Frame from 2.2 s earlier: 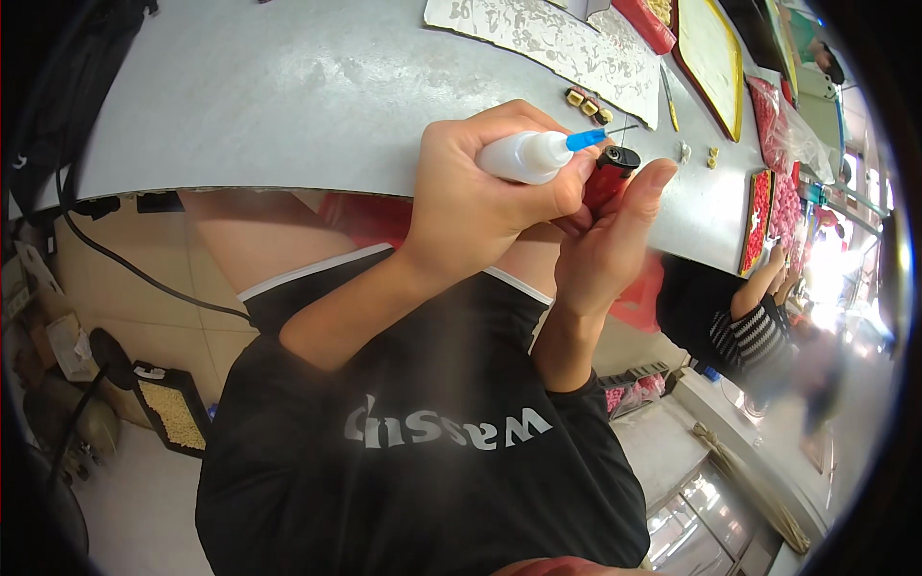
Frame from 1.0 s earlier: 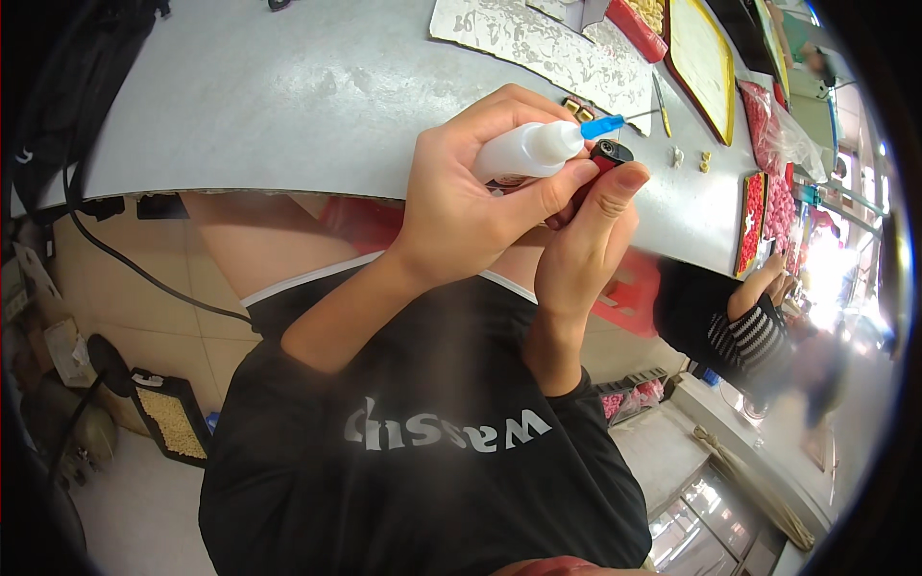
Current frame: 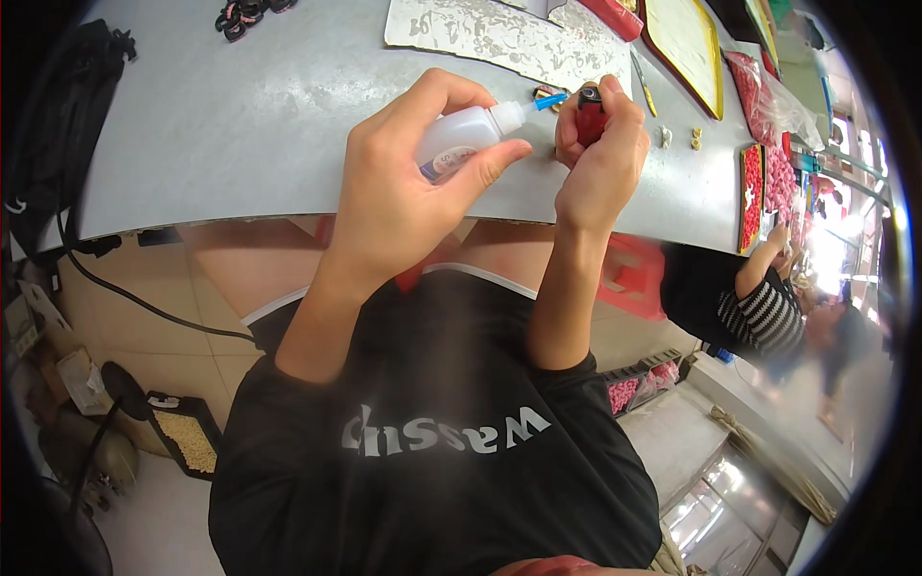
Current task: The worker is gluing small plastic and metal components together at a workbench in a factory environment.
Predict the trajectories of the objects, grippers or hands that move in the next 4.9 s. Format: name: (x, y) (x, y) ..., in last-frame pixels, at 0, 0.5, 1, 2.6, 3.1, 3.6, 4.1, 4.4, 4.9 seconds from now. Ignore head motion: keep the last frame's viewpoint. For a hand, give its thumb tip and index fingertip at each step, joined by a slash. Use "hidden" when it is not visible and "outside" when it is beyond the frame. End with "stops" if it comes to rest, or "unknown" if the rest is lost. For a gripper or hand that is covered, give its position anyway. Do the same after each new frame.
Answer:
white glue bottle with blue needle tip: (461, 138) (462, 139) (458, 141) (468, 132) (453, 142) (444, 90) (489, 120) (577, 184) (676, 159)
red lighter: (589, 118) (589, 117) (586, 117) (580, 111) (623, 96) (654, 87) (662, 81) stops
left hand: (510, 150)/(481, 114) (518, 154)/(482, 114) (515, 152)/(478, 117) (509, 132)/(470, 99) (506, 148)/(473, 120) (450, 105)/(442, 61) (504, 142)/(504, 81) (553, 193)/(606, 144) (439, 88)/(439, 58)
right hand: (619, 83)/(578, 108) (618, 84)/(576, 99) (613, 82)/(573, 95) (602, 69)/(563, 109) (608, 88)/(568, 133) (646, 87)/(646, 81) (619, 118)/(632, 84) (570, 203)/(588, 164) (668, 157)/(681, 156)

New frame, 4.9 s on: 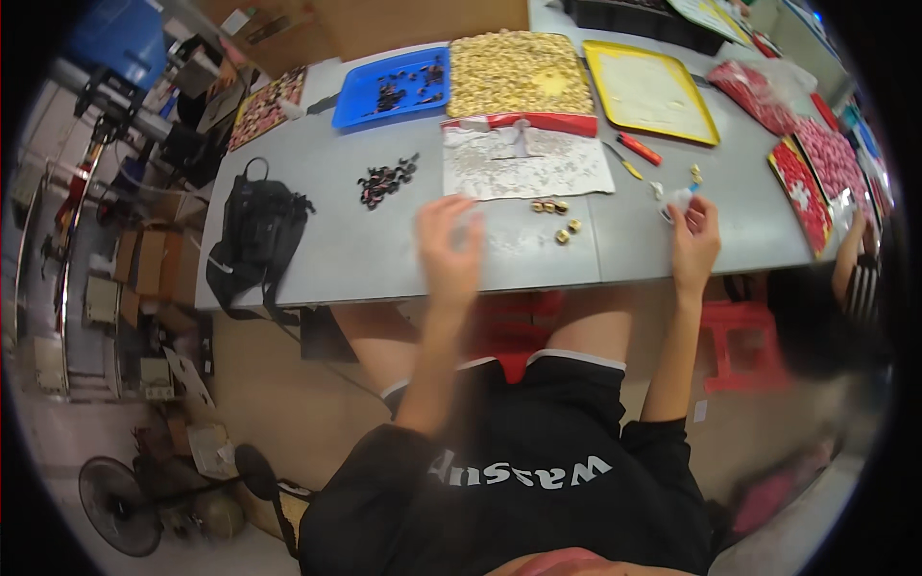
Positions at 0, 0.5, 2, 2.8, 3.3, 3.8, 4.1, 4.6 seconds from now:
drink cup with green lid and pink flap: hidden hidden hidden (540, 355) (547, 404) (534, 376) (523, 357) (518, 388)
left hand: (475, 222)/(470, 206) (401, 243)/(402, 231) (493, 307)/(480, 299) (536, 389)/(545, 328) (541, 405)/(554, 345) (551, 372)/(554, 329) (554, 369)/(545, 318) (546, 417)/(514, 374)
right hand: (673, 206)/(685, 198) outside/(735, 565) (595, 385)/(587, 370) (560, 375)/(535, 327) (590, 418)/(548, 294) (529, 350)/(543, 320) (513, 343)/(546, 314) (630, 308)/(608, 262)

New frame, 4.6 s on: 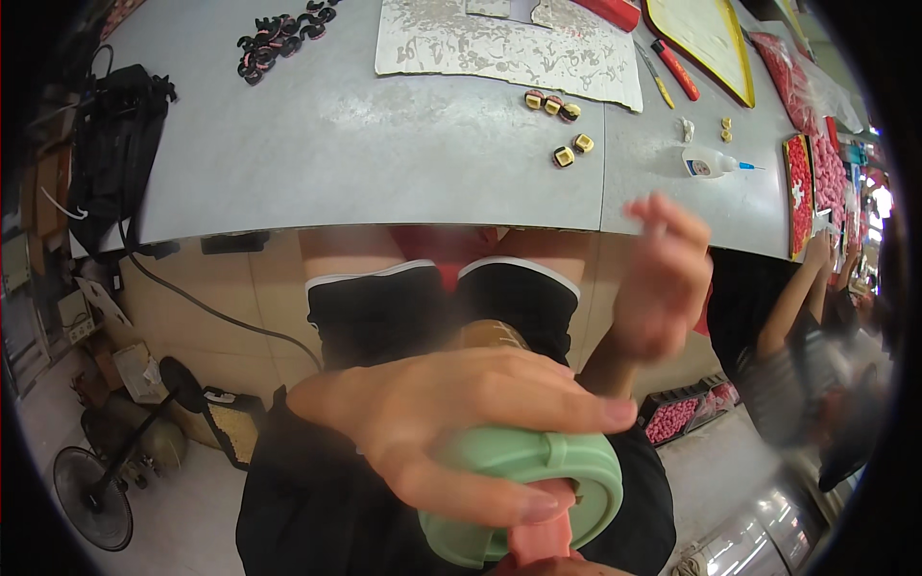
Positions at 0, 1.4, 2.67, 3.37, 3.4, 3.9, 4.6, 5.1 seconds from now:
drink cup with green lid and pink flap: (519, 475) (575, 540) (550, 513) (518, 345) (512, 339) (446, 255) hidden hidden
left hand: (548, 494)/(534, 501) outside (533, 554)/(581, 561) (513, 384)/(558, 358) (506, 370)/(547, 348) (463, 290)/(450, 259) (380, 152)/(333, 146) (413, 139)/(393, 118)
right hand: (665, 326)/(650, 243) (631, 143)/(635, 125) (632, 142)/(636, 124) (636, 135)/(637, 121) (637, 135)/(637, 120) (640, 126)/(638, 114) stops

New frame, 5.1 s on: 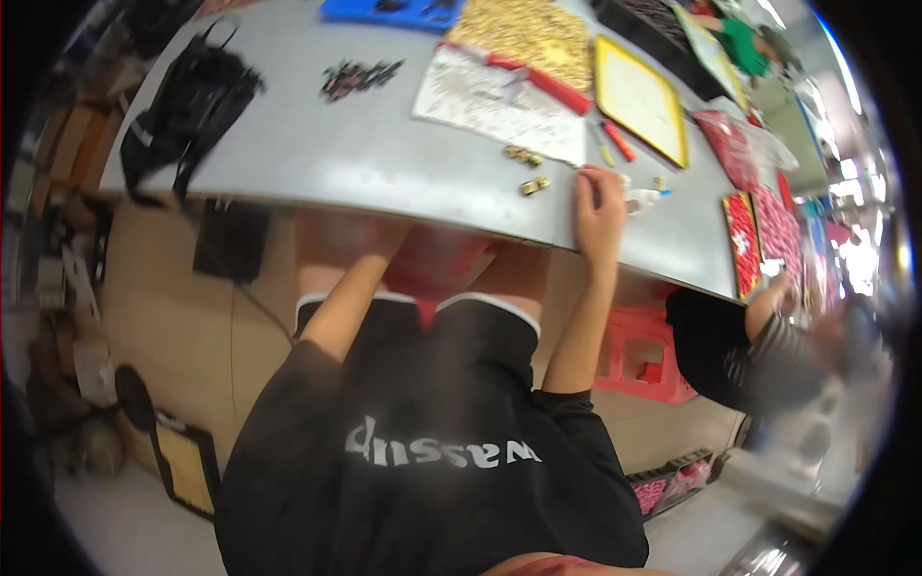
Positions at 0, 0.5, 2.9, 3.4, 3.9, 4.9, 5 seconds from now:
left hand: (414, 201)/(401, 181) (401, 212)/(392, 202) unknown

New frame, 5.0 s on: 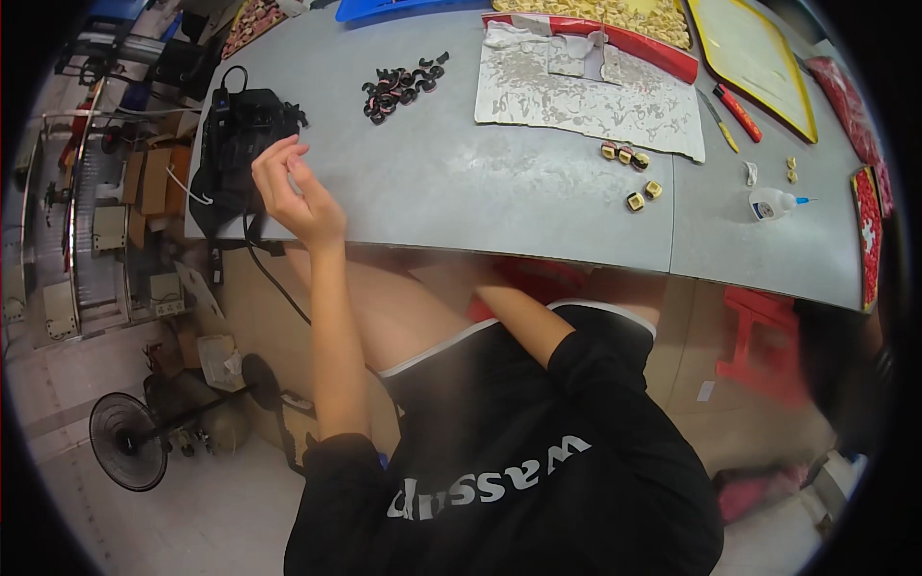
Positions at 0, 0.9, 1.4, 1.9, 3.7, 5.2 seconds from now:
right hand: (446, 253)/(445, 253) (438, 249)/(436, 248) (439, 240)/(436, 239) (443, 237)/(440, 236) (444, 240)/(448, 233) (445, 236)/(448, 226)

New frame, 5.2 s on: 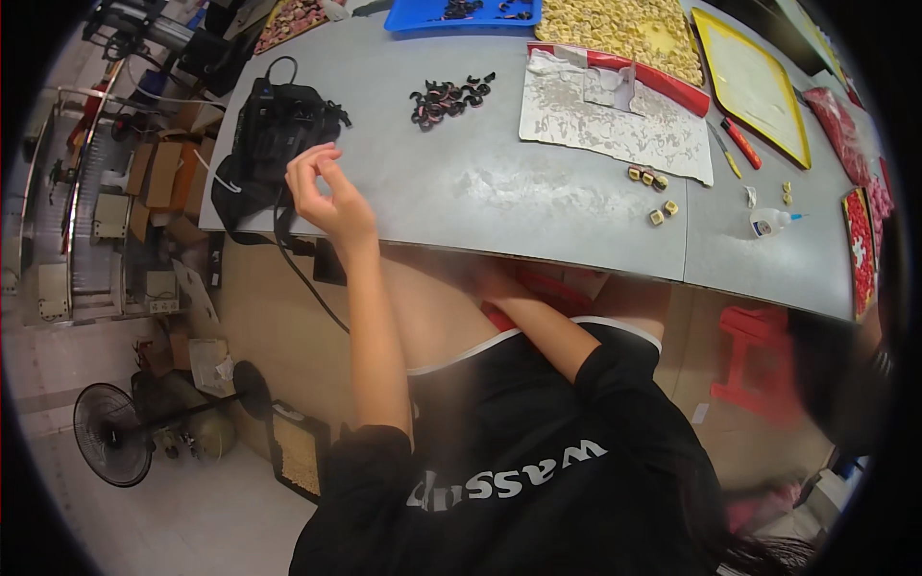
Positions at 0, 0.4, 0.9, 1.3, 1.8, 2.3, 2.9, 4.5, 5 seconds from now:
left hand: (321, 156)/(338, 153) (327, 154)/(342, 154) (341, 150)/(353, 153) (345, 148)/(355, 149) (340, 149)/(351, 151) (342, 148)/(353, 149) (340, 148)/(351, 148) (324, 156)/(340, 157) (333, 157)/(345, 157)
right hand: (460, 252)/(462, 243) (461, 250)/(463, 240) (458, 245)/(459, 234) (470, 240)/(471, 230) (467, 250)/(467, 239) (472, 255)/(475, 244) (495, 275)/(483, 268) unknown

